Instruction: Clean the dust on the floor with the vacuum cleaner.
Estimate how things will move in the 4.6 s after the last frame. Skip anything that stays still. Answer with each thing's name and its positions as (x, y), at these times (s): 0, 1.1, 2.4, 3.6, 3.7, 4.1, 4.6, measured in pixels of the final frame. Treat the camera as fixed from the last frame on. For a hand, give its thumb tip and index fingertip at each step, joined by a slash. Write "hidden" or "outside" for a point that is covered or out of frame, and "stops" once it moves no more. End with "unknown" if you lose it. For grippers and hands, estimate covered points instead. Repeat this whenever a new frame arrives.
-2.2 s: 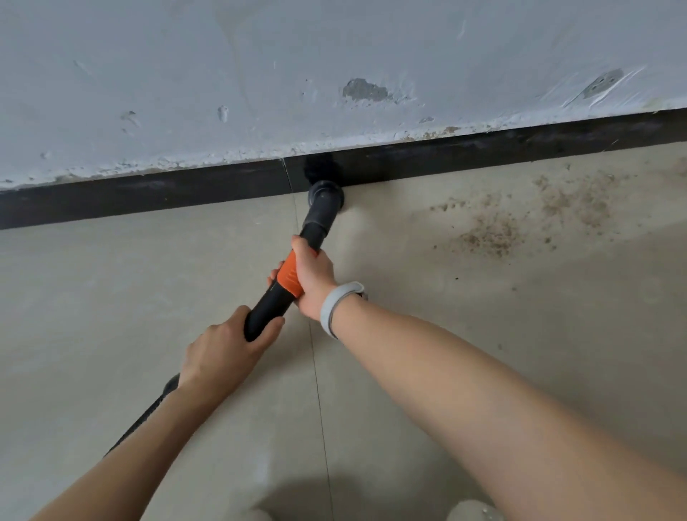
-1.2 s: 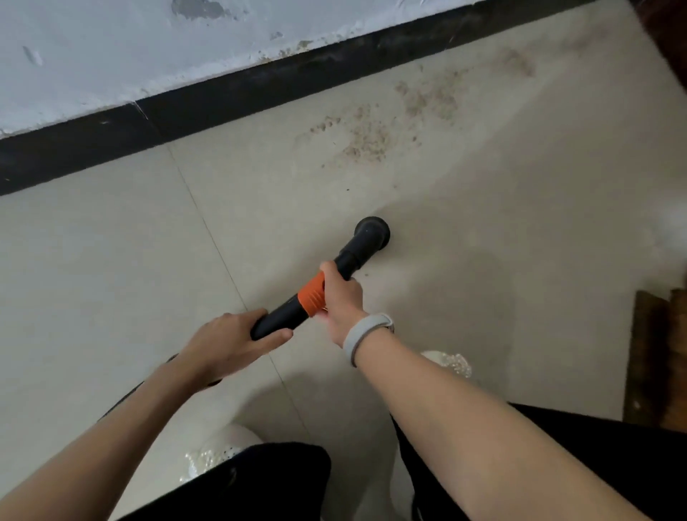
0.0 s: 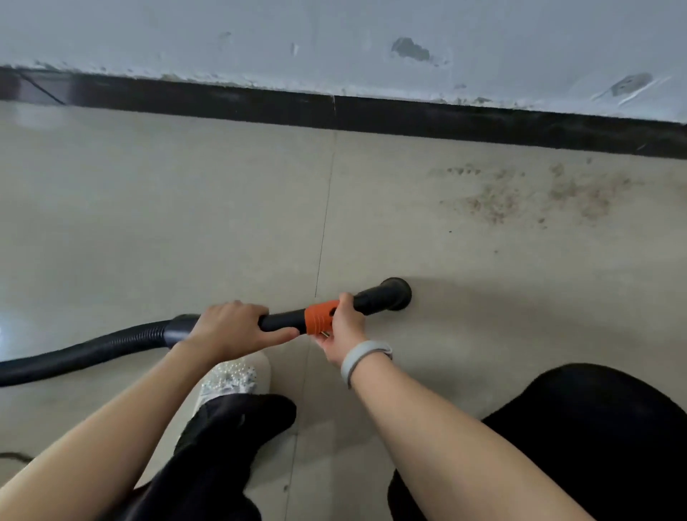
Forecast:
black vacuum hose and nozzle with orange collar: (318, 318) (343, 318) (423, 298) (423, 281) (412, 275) (409, 234) (407, 251)
left hand: (296, 325)/(260, 330) (329, 336)/(297, 350) (420, 314)/(393, 338) (420, 298)/(400, 323) (413, 295)/(396, 321) (403, 275)/(382, 297) (403, 275)/(385, 295)
right hand: (337, 296)/(333, 305) (359, 286)/(359, 299) (432, 262)/(431, 278) (425, 246)/(420, 258) (413, 239)/(409, 254) (407, 199)/(400, 218) (413, 211)/(414, 216)

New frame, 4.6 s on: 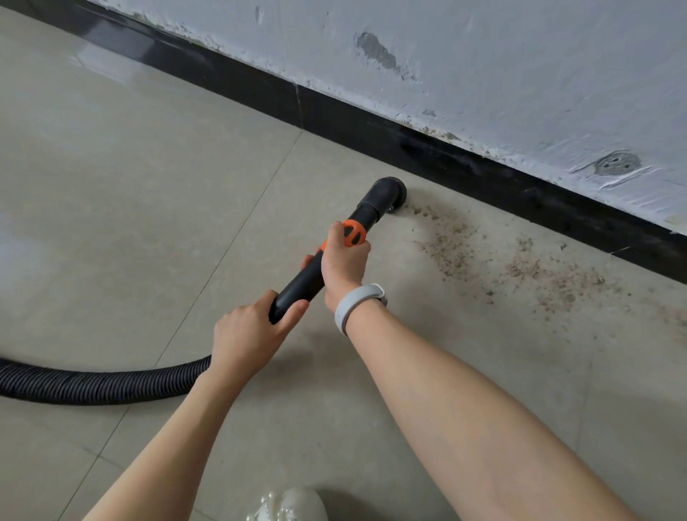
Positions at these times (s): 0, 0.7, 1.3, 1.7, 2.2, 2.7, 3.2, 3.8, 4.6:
black vacuum hose and nozzle with orange collar: (316, 272) (384, 290) (414, 279) (509, 303) (546, 312) (381, 313) (368, 378) (370, 373) (436, 391)
left hand: (297, 298)/(272, 314) (367, 314)/(333, 325) (396, 307)/(359, 309) (486, 324)/(444, 315) (523, 336)/(479, 323) (364, 344)/(333, 354) (342, 422)/(309, 417) (343, 420)/(313, 412) (399, 432)/(364, 398)
right hand: (335, 228)/(341, 237) (412, 245)/(414, 255) (436, 242)/(431, 249) (532, 270)/(521, 279) (571, 278)/(557, 288) (400, 264)/(399, 275) (396, 328)/(395, 337) (401, 330)/(395, 339) (469, 352)/(457, 363)

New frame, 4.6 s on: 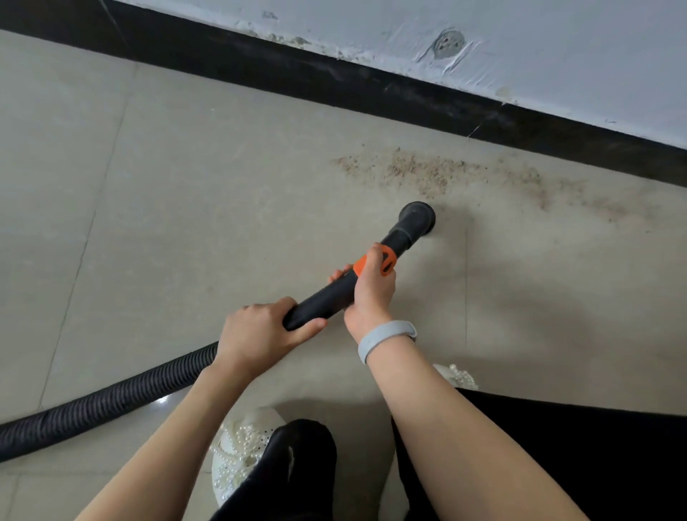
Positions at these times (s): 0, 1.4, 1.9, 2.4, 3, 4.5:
black vacuum hose and nozzle with orange collar: (345, 288) (263, 257) (316, 266) (373, 263) (376, 246) (404, 240)
left hand: (316, 328)/(286, 318) (251, 299)/(226, 320) (298, 306)/(267, 315) (354, 287)/(319, 293) (365, 276)/(327, 280) (387, 265)/(353, 271)
right hand: (365, 247)/(358, 260) (273, 205)/(279, 216) (333, 221)/(329, 234) (396, 223)/(390, 236) (401, 204)/(396, 218) (426, 202)/(418, 215)

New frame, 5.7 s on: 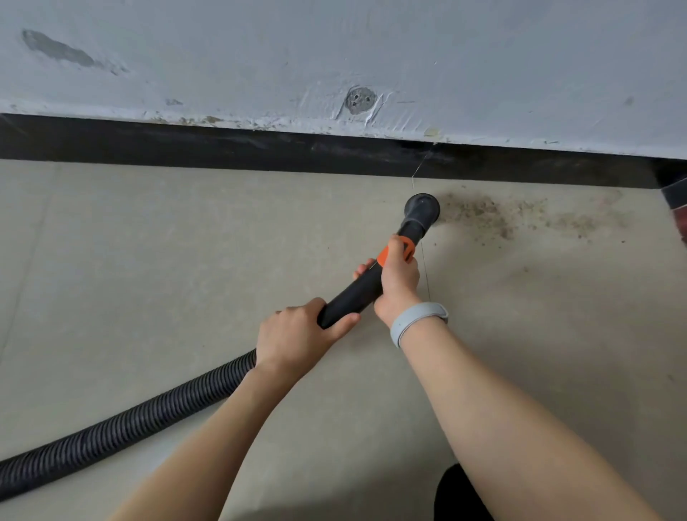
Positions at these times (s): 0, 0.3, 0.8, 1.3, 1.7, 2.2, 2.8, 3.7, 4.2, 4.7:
black vacuum hose and nozzle with orange collar: (370, 283) (304, 287) (374, 275) (242, 288) (326, 298) (250, 388) (317, 367) (75, 518) outside (227, 348)
left hand: (352, 311)/(315, 322) (294, 320)/(263, 343) (356, 303)/(321, 314) (238, 324)/(217, 347) (308, 332)/(273, 347) (221, 447)/(198, 450) (295, 406)/(261, 412) outside outside (213, 377)/(178, 424)
right hand: (384, 240)/(379, 253) (315, 237)/(316, 251) (386, 234)/(381, 248) (242, 234)/(248, 250) (337, 252)/(335, 267) (268, 328)/(269, 340) (337, 318)/(333, 328) (82, 463)/(85, 488) (11, 518)/outside (230, 310)/(227, 334)

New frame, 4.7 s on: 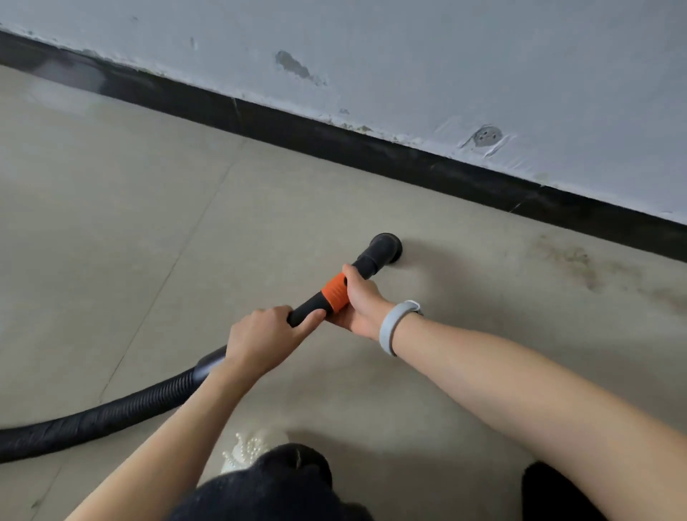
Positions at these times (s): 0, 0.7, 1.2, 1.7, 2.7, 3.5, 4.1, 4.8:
black vacuum hose and nozzle with orange collar: (335, 293) (492, 303) (473, 276) (544, 309) (615, 360) (575, 375) (537, 330) (516, 326)
left hand: (323, 309)/(290, 334) (485, 313)/(448, 325) (476, 285)/(441, 304) (545, 316)/(502, 319) (624, 365)/(586, 368) (578, 385)/(543, 394) (539, 347)/(509, 364) (521, 342)/(495, 368)
right hand: (342, 268)/(335, 284) (497, 284)/(486, 296) (479, 253)/(467, 268) (551, 289)/(537, 301) (617, 337)/(592, 349) (580, 347)/(555, 363) (540, 305)/(524, 317) (512, 298)/(502, 312)

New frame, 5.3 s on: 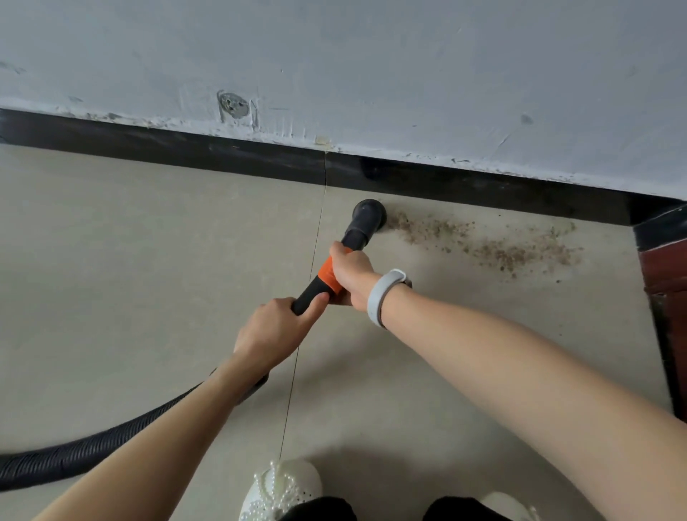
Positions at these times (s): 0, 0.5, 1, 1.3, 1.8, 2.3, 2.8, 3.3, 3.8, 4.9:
black vacuum hose and nozzle with orange collar: (330, 275) (395, 296) (332, 275) (324, 266) (403, 288) (373, 267) (459, 263) (550, 257) (597, 286) (452, 276)
left hand: (324, 293)/(297, 327) (388, 312)/(355, 335) (327, 293)/(303, 323) (318, 284)/(296, 315) (393, 304)/(363, 323) (366, 289)/(336, 305) (447, 280)/(415, 286) (539, 270)/(499, 272) (593, 302)/(548, 304) (449, 299)/(418, 319)
right hand: (334, 245)/(336, 264) (404, 268)/(397, 284) (338, 238)/(343, 261) (327, 231)/(336, 252) (410, 261)/(402, 277) (381, 239)/(376, 255) (470, 241)/(459, 255) (557, 240)/(546, 247) (602, 266)/(588, 274) (462, 246)/(457, 263)

